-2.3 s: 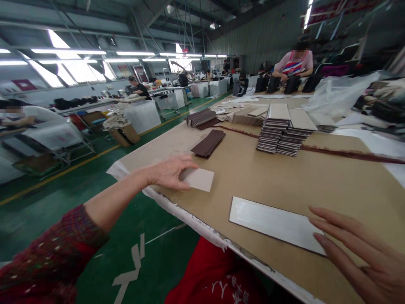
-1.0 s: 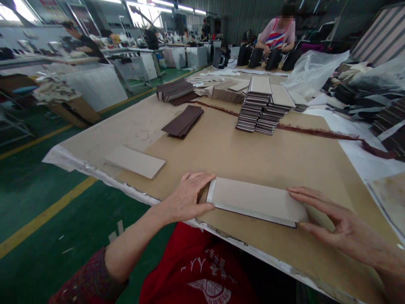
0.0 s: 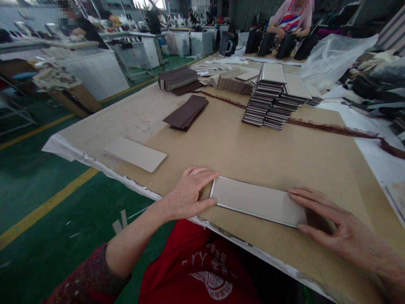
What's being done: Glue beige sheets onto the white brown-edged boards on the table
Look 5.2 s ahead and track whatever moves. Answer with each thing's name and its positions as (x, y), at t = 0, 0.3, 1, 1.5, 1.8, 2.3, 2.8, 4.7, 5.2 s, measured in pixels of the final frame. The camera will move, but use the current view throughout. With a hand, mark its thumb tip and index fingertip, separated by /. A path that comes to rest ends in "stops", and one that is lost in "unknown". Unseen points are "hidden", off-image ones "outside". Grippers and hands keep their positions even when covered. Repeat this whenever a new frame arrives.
beige sheet: (254, 200) (255, 201) (252, 200) (252, 201) (252, 201) (250, 200) (251, 200) (301, 81) (297, 83)
white brown-edged board: (253, 202) (253, 202) (253, 202) (253, 202) (253, 202) (253, 202) (253, 202) (302, 81) (296, 82)
left hand: (217, 202)/(222, 175) (217, 202)/(222, 177) (216, 202)/(220, 185) (215, 202)/(219, 185) (216, 201)/(219, 185) (214, 201)/(220, 185) (228, 227)/(234, 193) unknown
right hand: (300, 223)/(290, 196) (298, 224)/(288, 196) (299, 226)/(287, 198) (300, 228)/(287, 199) (300, 229)/(287, 200) (299, 226)/(285, 202) (275, 234)/(269, 204) (320, 77)/(318, 83) (298, 93)/(305, 84)

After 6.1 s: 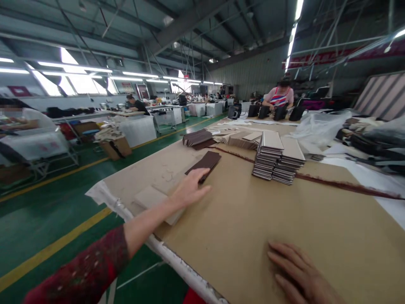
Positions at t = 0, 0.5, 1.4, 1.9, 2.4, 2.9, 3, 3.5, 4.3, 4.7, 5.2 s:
bunch of white and brown boards: (206, 165) (207, 164) (204, 158) (259, 178) (299, 224) (248, 192) (249, 196) (258, 202) (272, 209) (277, 211) (252, 198)
white brown-edged board: hidden hidden hidden hidden hidden (385, 203) (345, 221) (341, 220) (349, 223) stops
white brown-edged board: hidden hidden hidden hidden hidden hidden hidden hidden hidden (306, 217) (365, 259)
left hand: (209, 188)/(208, 172) (206, 167)/(202, 166) (202, 157)/(199, 156) (258, 199)/(255, 186) (309, 265)/(290, 209) (256, 216)/(262, 196) (256, 214)/(261, 195) (272, 226)/(272, 204) (296, 240)/(284, 208) (292, 239)/(281, 211) (271, 216)/(267, 202)
right hand: (279, 279)/(266, 255) (277, 264)/(266, 251) (278, 261)/(265, 250) (303, 252)/(290, 229) (309, 259)/(300, 219) outside outside/(379, 233) (329, 230)/(329, 217) (270, 216)/(272, 200) (286, 218)/(278, 202) (386, 278)/(354, 245)

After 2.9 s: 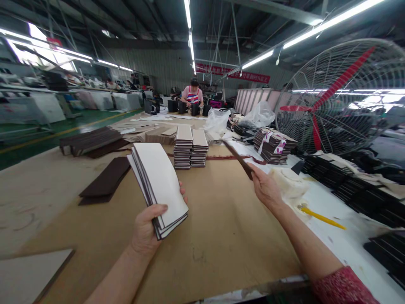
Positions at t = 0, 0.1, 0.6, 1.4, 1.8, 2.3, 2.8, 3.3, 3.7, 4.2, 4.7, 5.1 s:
bunch of white and brown boards: (158, 187) (160, 190) (171, 192) (183, 192) (185, 193) (166, 191) (177, 193) (181, 194) (186, 194) (184, 196) (188, 198) (195, 198)
white brown-edged board: (240, 161) (230, 178) (229, 179) (231, 179) stops
white brown-edged board: hidden hidden hidden hidden (192, 189) (235, 197) (236, 196) (242, 196) stops
left hand: (167, 206)/(175, 185) (167, 205)/(174, 185) (182, 207)/(185, 188) (200, 208)/(194, 187) (197, 209)/(192, 191) (182, 199)/(182, 188) (191, 201)/(189, 193) (193, 203)/(191, 195) (190, 196)/(196, 196) (194, 206)/(193, 199) (196, 206)/(195, 203) (199, 214)/(199, 202)
right hand: (254, 176)/(249, 165) (251, 187)/(242, 178) (225, 188)/(225, 180) (181, 200)/(184, 185) (190, 196)/(186, 185) (245, 201)/(234, 191) (223, 212)/(225, 196) (223, 190)/(228, 180) (212, 187)/(212, 177) (213, 216)/(213, 194) (263, 249)/(265, 228) (220, 234)/(216, 208)

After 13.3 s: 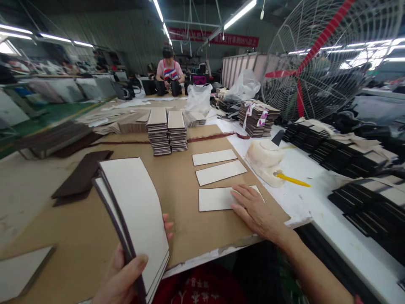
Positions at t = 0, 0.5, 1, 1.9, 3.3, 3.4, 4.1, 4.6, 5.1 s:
bunch of white and brown boards: (136, 222) (137, 222) (137, 224) (161, 209) (140, 220) (139, 221) (151, 219) (155, 213) (149, 219)
white brown-edged board: hidden hidden hidden hidden (231, 229) (231, 228) (242, 217) (209, 231) (209, 231)
left hand: (147, 248)/(154, 220) (142, 238)/(155, 218) (144, 240)/(158, 218) (176, 234)/(172, 202) (151, 239)/(159, 215) (152, 240)/(160, 216) (158, 234)/(166, 213) (169, 239)/(165, 199) (157, 226)/(162, 206)
right hand: (234, 209)/(230, 195) (208, 192)/(212, 176) (215, 210)/(215, 190) (164, 219)/(164, 199) (250, 241)/(243, 224) (243, 241)/(241, 221) (225, 232)/(221, 209) (157, 221)/(157, 200) (170, 196)/(168, 206)

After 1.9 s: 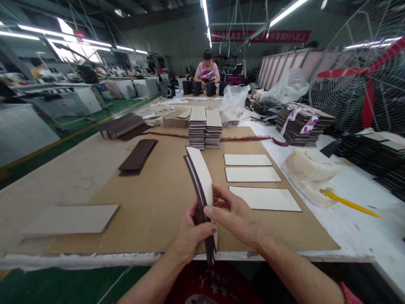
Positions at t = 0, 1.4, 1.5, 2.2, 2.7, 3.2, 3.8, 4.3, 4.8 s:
bunch of white and brown boards: (202, 198) (183, 203) (182, 204) (192, 205) (198, 200) (191, 204) (148, 209) (150, 207) (148, 203)
white brown-edged board: hidden (263, 237) (263, 237) (280, 228) (241, 232) stops
white brown-edged board: hidden hidden hidden hidden hidden (207, 196) (188, 161) (185, 160) (175, 160)
left hand: (216, 225)/(210, 195) (193, 222)/(196, 204) (193, 223)/(196, 204) (199, 219)/(203, 203) (212, 227)/(205, 190) (201, 212)/(200, 195) (155, 209)/(160, 199) (154, 210)/(160, 199) (156, 209)/(157, 191)
right hand: (206, 208)/(204, 190) (284, 257)/(277, 236) (277, 254)/(275, 233) (259, 238)/(254, 214) (201, 208)/(199, 189) (211, 189)/(207, 197) (196, 167)/(195, 162) (178, 172)/(182, 167) (147, 207)/(148, 191)

